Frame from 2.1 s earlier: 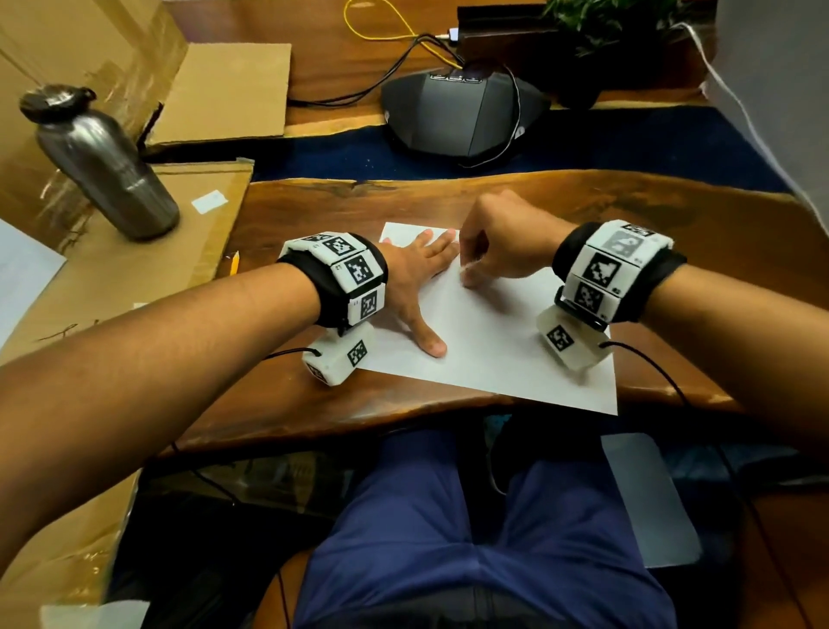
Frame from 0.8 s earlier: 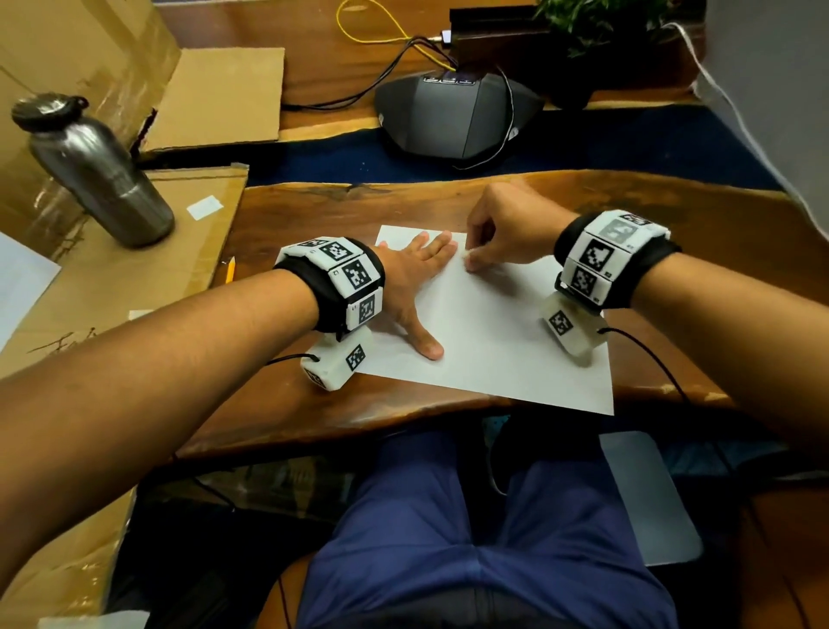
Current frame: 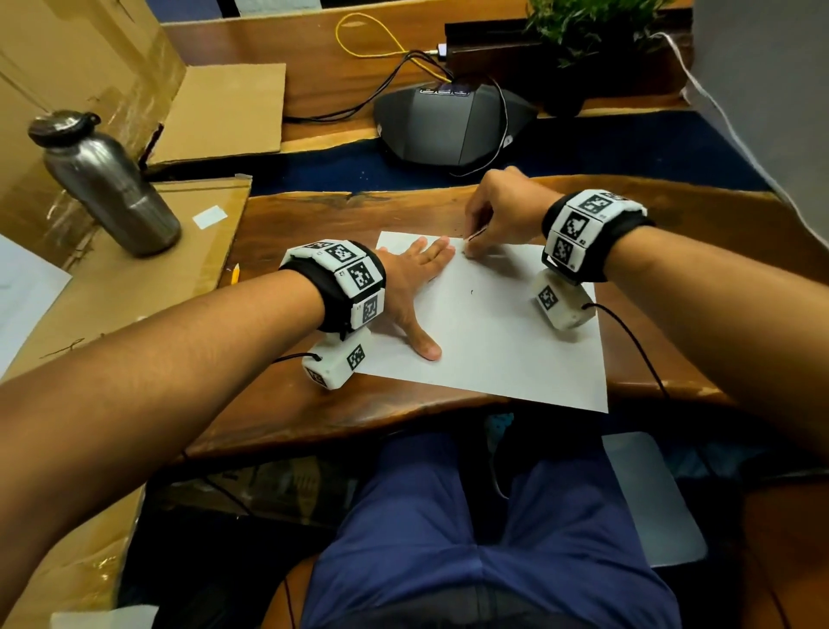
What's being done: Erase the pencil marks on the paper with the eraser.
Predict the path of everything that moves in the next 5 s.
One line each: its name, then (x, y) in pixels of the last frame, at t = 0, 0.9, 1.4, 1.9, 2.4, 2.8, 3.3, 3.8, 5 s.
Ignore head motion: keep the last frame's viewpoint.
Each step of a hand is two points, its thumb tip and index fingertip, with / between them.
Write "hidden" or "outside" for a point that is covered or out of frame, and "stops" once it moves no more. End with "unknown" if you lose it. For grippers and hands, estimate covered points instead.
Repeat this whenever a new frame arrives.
white eraser with blue sleeve: (471, 240) (457, 236) (450, 251) (470, 279) (516, 258) (515, 260) (515, 261) (514, 261) (457, 257)
left hand: (430, 356)/(450, 247) (431, 356)/(442, 241) (432, 355)/(441, 241) (432, 356)/(442, 241) (448, 347)/(471, 250) (461, 339)/(493, 287) (447, 385)/(491, 321) (442, 317)/(441, 230) (439, 331)/(443, 238)
right hand: (465, 253)/(473, 243) (451, 250)/(459, 240) (447, 266)/(456, 255) (466, 288)/(473, 278) (511, 274)/(520, 265) (509, 276)/(520, 265) (508, 277)/(519, 266) (507, 277)/(519, 266) (455, 268)/(454, 261)

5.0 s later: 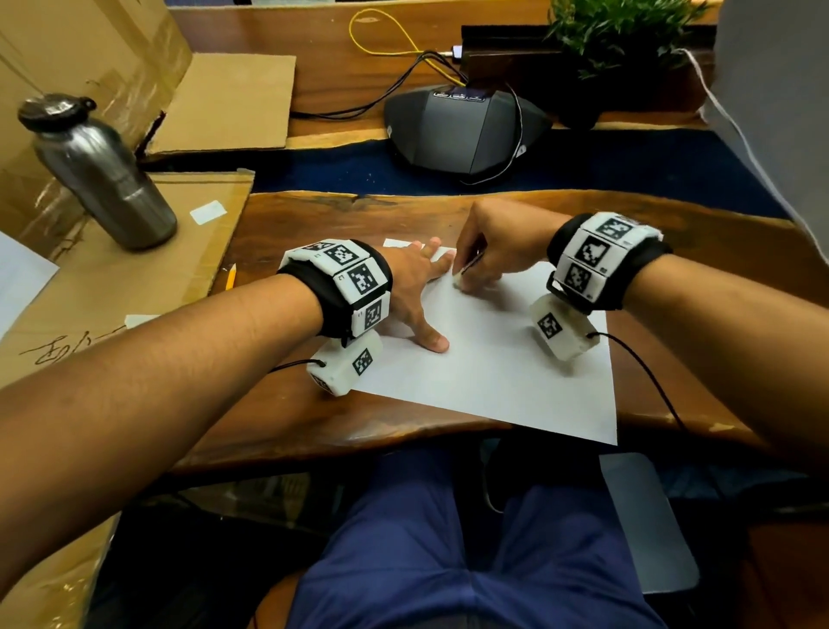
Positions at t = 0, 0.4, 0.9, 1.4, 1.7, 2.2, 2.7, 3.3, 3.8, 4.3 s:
white eraser with blue sleeve: (464, 270) (472, 245) (470, 257) (476, 254) (479, 267) (469, 238) (469, 231) (467, 249) (473, 223) (557, 256)
right hand: (461, 281)/(461, 274) (466, 261)/(467, 253) (467, 272)/(468, 263) (474, 268)/(471, 259) (476, 283)/(472, 274) (463, 261)/(464, 247) (458, 264)/(464, 242) (463, 288)/(471, 269) (458, 263)/(473, 240) (537, 294)/(548, 283)

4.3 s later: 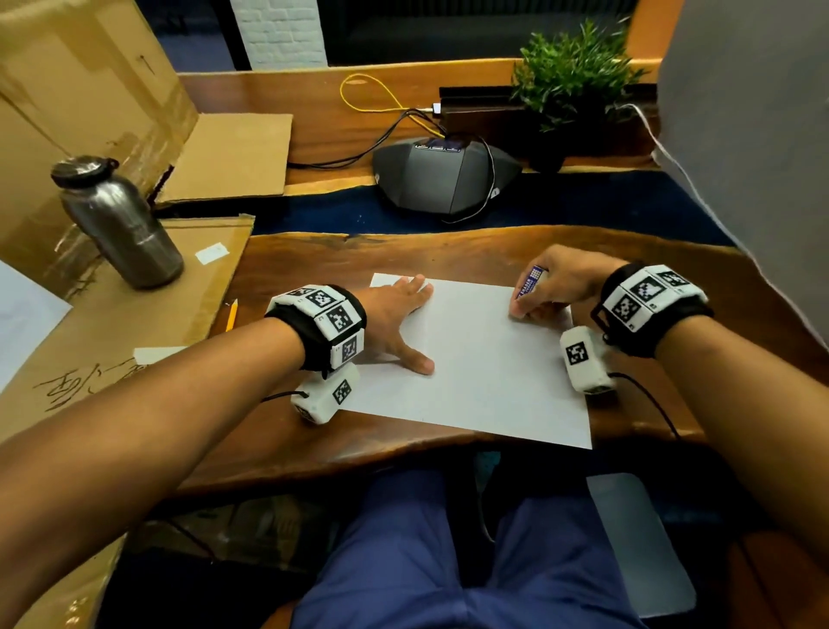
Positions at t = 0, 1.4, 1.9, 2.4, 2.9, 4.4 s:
white eraser with blue sleeve: (528, 284) (533, 289) (464, 282) (459, 292) (506, 295) (441, 360)
left hand: (430, 369)/(429, 281) (447, 340)/(447, 272) (427, 376)/(433, 279) (429, 378)/(434, 282) (466, 342)/(465, 276) (398, 406)/(430, 313)
right hand: (513, 319)/(523, 308) (514, 319)/(521, 308) (462, 288)/(474, 290) (459, 299)/(465, 298) (501, 302)/(507, 299) (433, 367)/(438, 362)

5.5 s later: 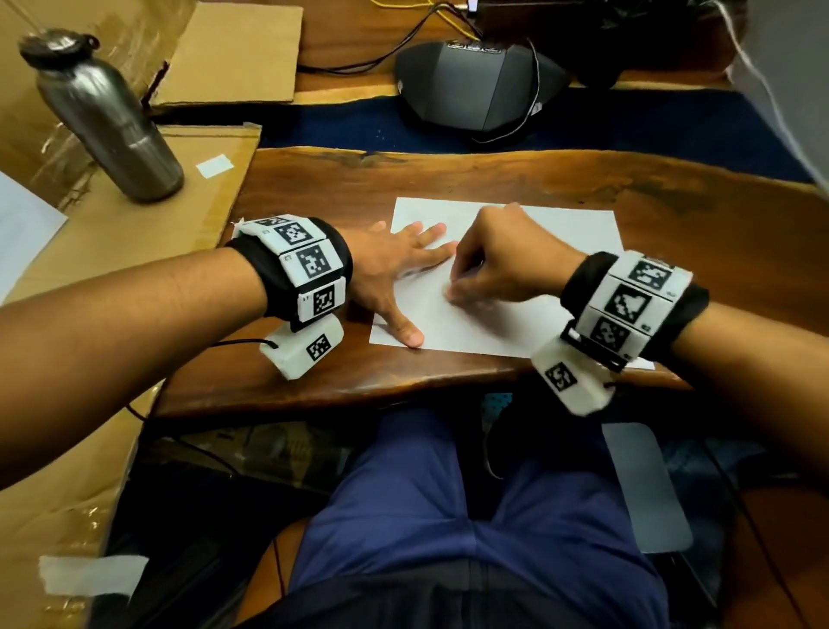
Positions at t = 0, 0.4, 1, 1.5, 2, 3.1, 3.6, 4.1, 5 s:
white eraser with blue sleeve: (453, 284) (455, 286) (447, 269) (439, 311) (451, 255) (541, 256) (539, 255) (478, 234) (459, 245)
left hand: (419, 342)/(454, 245) (420, 340)/(454, 244) (420, 343)/(458, 250) (418, 343)/(456, 252) (417, 344)/(455, 241) (438, 339)/(462, 270) (445, 313)/(453, 245) (428, 324)/(448, 226) (427, 321)/(449, 226)
right hand: (448, 293)/(458, 292) (448, 293)/(456, 290) (438, 281)/(446, 275) (433, 326)/(440, 320) (440, 267)/(456, 264) (536, 270)/(548, 264) (539, 268)/(549, 263) (472, 257)/(481, 243) (456, 261)/(465, 249)

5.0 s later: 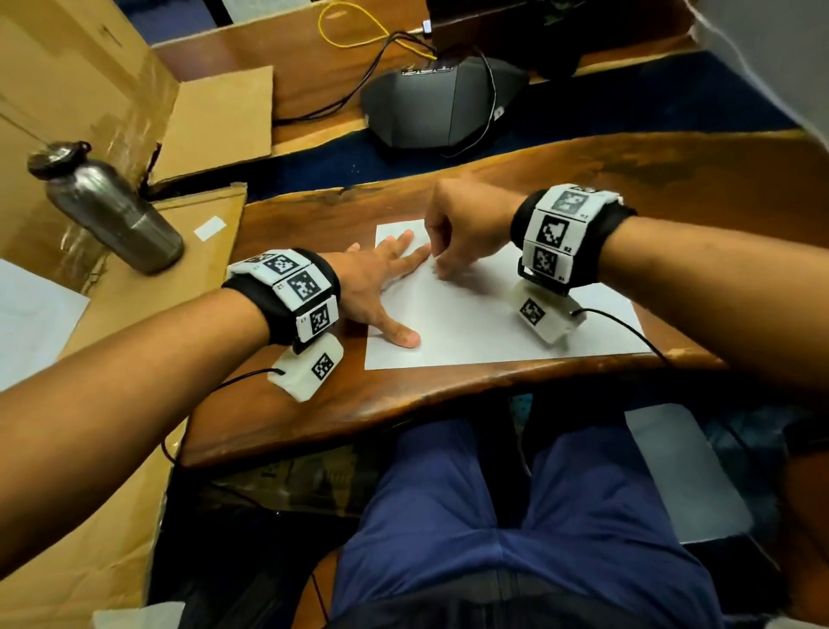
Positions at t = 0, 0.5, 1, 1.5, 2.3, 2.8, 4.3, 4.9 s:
white eraser with blue sleeve: (437, 262) (439, 309) (429, 256) (426, 256) (416, 294) (421, 275) (513, 244) (513, 243)
left hand: (417, 340)/(427, 244) (414, 340)/(421, 245) (415, 343)/(419, 239) (415, 342)/(418, 239) (414, 342)/(411, 239) (415, 344)/(411, 236) (428, 282)/(442, 219) (436, 323)/(424, 234)
right hand: (437, 277)/(443, 264) (444, 319)/(449, 303) (428, 267)/(437, 254) (427, 268)/(434, 257) (421, 300)/(427, 288) (423, 282)/(430, 269) (503, 259)/(517, 251) (506, 260)/(520, 251)

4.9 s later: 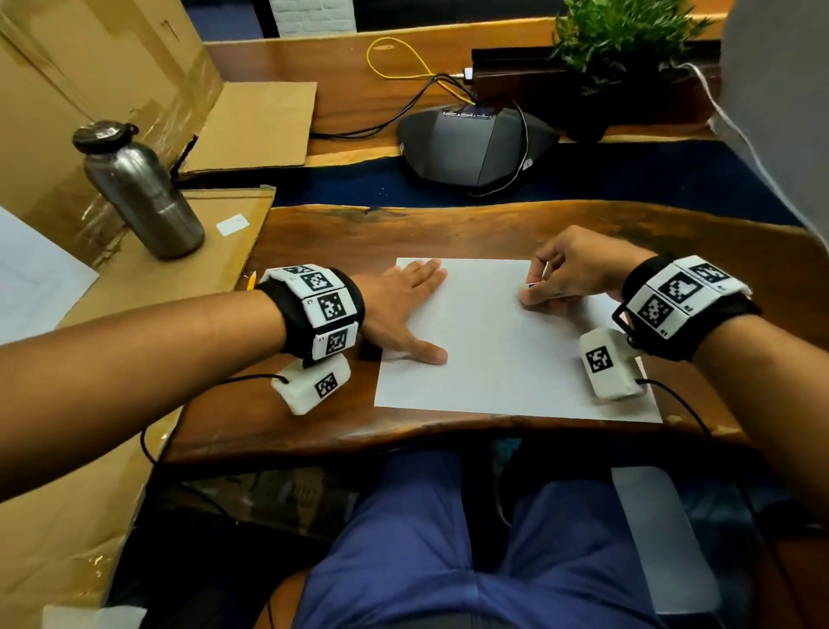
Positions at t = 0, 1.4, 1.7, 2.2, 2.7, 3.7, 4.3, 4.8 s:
white eraser with blue sleeve: (528, 288) (459, 275) (461, 269) (463, 239) (453, 254) (445, 273) (460, 261) (452, 283)
right hand: (520, 303)/(535, 297) (454, 284)/(461, 280) (457, 278)/(464, 275) (456, 248)/(471, 250) (449, 262)/(461, 258) (439, 284)/(451, 278) (452, 276)/(466, 269) (448, 292)/(459, 284)

